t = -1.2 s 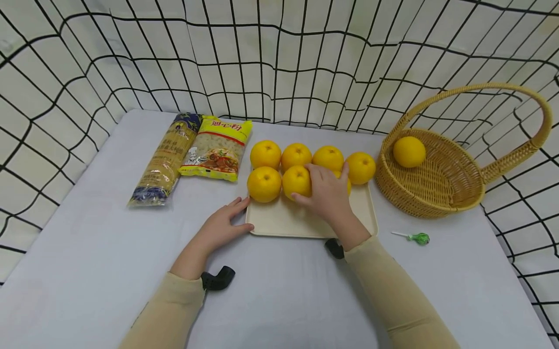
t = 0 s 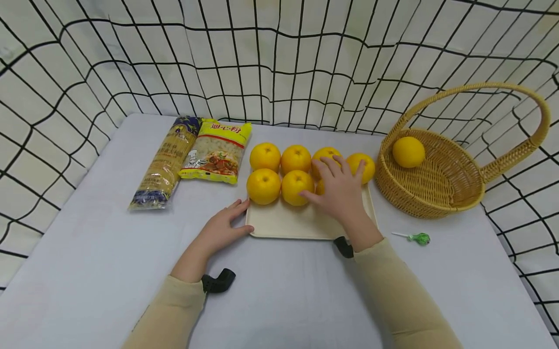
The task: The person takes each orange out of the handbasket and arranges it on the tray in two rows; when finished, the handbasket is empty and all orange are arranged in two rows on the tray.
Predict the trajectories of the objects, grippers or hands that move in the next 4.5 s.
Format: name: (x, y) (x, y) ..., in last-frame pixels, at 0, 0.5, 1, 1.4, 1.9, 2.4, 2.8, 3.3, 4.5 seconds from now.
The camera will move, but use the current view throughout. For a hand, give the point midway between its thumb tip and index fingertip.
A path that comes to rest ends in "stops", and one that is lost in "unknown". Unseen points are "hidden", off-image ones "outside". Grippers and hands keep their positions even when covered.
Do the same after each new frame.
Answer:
right hand: (298, 177) (369, 153) (402, 151) (395, 150) (393, 155) (393, 157) (393, 160) (392, 155) (404, 156)

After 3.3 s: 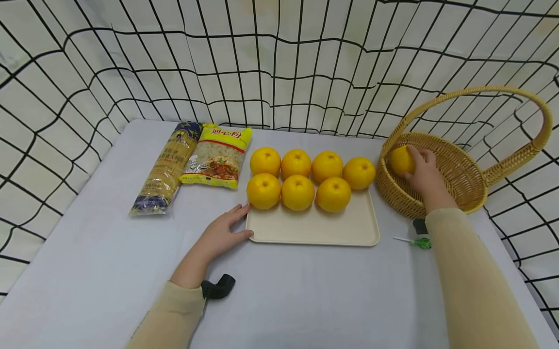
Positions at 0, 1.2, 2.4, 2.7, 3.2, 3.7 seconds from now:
orange: (404, 161) (414, 163) (375, 188) (371, 193) (368, 197) (365, 198)
right hand: (393, 158) (404, 160) (365, 188) (360, 193) (357, 193) (355, 196)

